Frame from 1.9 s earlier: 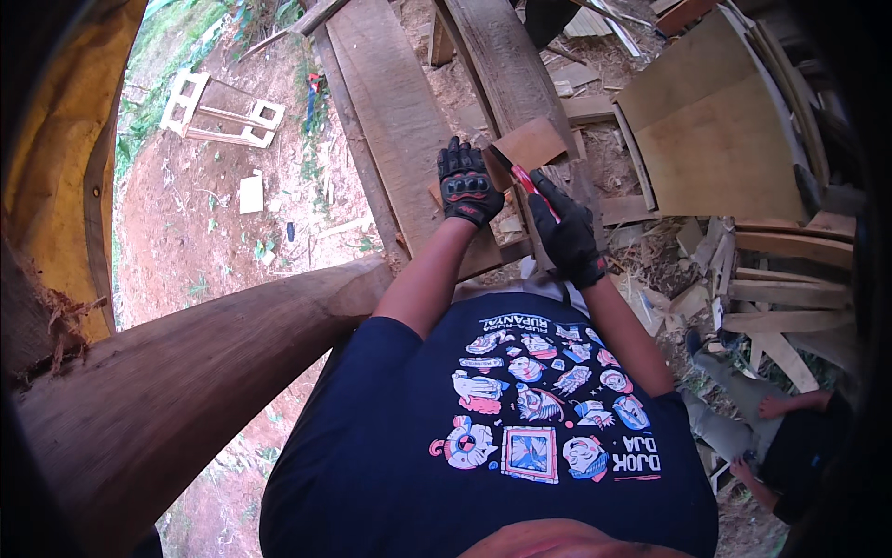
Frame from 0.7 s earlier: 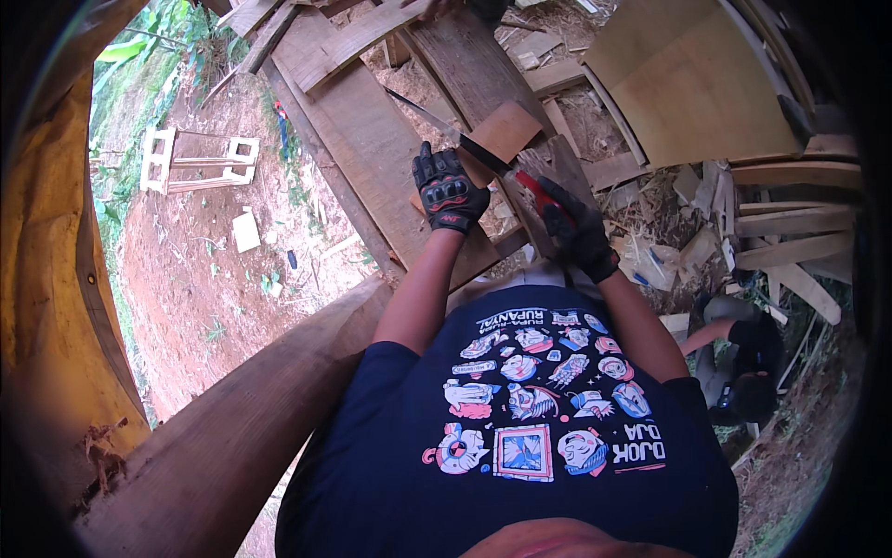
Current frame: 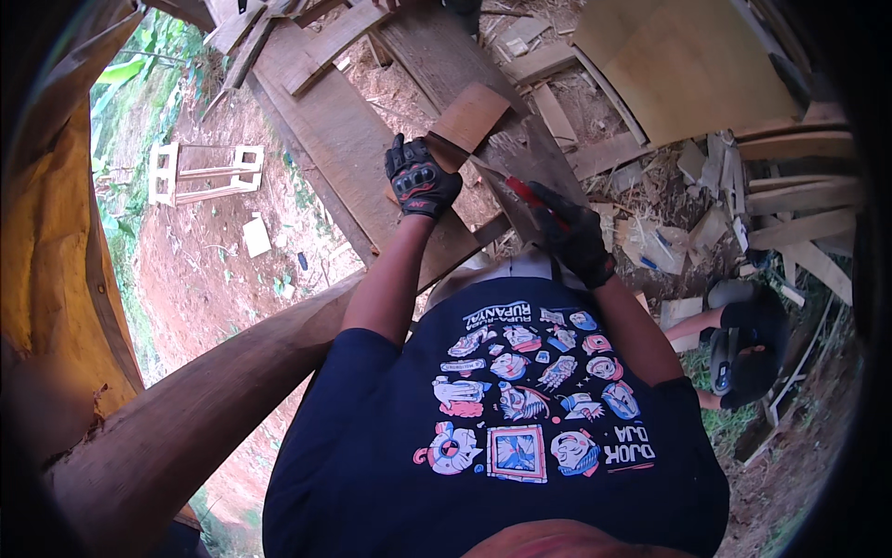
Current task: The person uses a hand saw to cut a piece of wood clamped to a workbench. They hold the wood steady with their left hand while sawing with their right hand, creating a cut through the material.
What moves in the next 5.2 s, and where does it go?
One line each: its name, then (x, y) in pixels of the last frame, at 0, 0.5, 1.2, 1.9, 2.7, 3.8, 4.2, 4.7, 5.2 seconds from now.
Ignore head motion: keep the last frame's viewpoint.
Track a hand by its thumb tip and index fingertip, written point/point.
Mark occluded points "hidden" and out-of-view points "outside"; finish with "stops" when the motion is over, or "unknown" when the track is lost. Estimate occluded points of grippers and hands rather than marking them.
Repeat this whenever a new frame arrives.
red-handled hand saw: (513, 186) (482, 173) (514, 187) (505, 177) (520, 185) (499, 162) (458, 127) (453, 141) (447, 144)
small reddish-brown wood piece: (454, 134) (428, 127) (455, 129) (460, 133) (462, 134) (472, 135) (463, 141) (455, 138) (454, 145)
left hand: (448, 169)/(421, 139) (422, 165)/(404, 144) (447, 165)/(422, 141) (452, 171)/(431, 145) (456, 173)/(431, 146) (462, 170)/(444, 146) (466, 164)/(448, 144) (458, 157)/(422, 137) (460, 166)/(429, 141)
right hand: (537, 211)/(532, 182) (492, 214)/(500, 207) (524, 225)/(522, 191) (530, 206)/(524, 178) (548, 218)/(542, 188) (527, 183)/(520, 156) (478, 139)/(465, 124) (479, 160)/(466, 137) (466, 152)/(458, 133)

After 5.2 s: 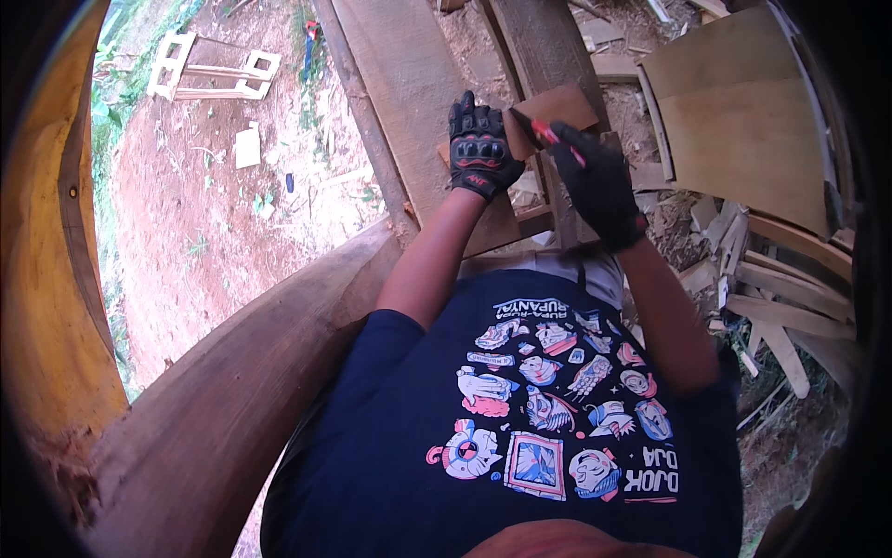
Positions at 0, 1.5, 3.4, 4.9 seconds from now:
red-handled hand saw: (538, 131) (603, 206) (518, 110) (571, 158)
right hand: (556, 149)/(552, 125) (612, 230)/(615, 195) (533, 127)/(528, 109) (592, 188)/(588, 165)

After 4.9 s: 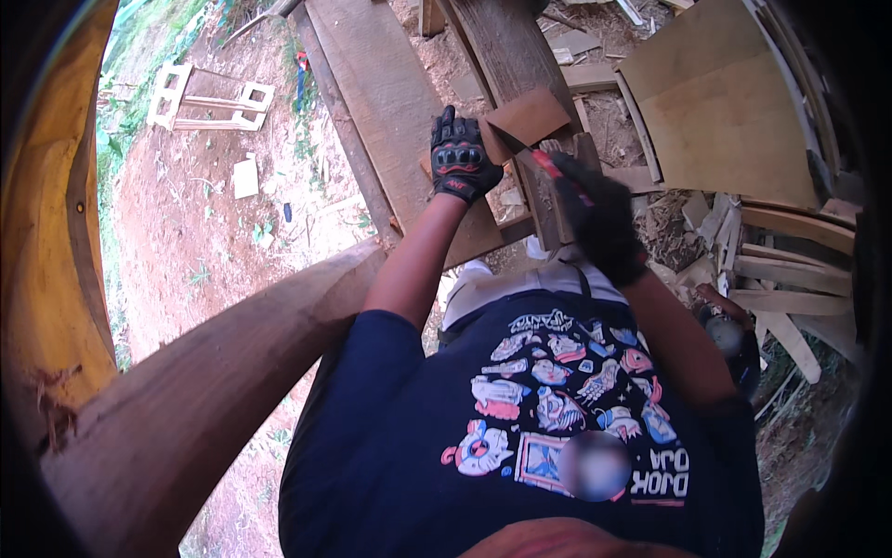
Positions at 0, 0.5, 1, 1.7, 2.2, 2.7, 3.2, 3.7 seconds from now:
red-handled hand saw: (538, 156) (507, 129) (556, 172) (544, 168) (501, 132) (515, 142) (569, 177) (503, 127)
small reddish-brown wood piece: (507, 133) (500, 136) (504, 131) (507, 126) (512, 123) (509, 121) (509, 128) (500, 155)
left hand: (494, 156)/(472, 123) (495, 158)/(475, 126) (493, 155)/(470, 119) (491, 154)/(472, 123) (499, 147)/(476, 123) (496, 155)/(472, 122) (497, 157)/(477, 126) (505, 164)/(489, 130)
right hand: (562, 183)/(556, 161) (519, 141)/(516, 127) (583, 201)/(575, 173) (567, 200)/(563, 171) (510, 139)/(511, 137) (535, 175)/(534, 146) (594, 205)/(586, 180) (508, 131)/(505, 121)

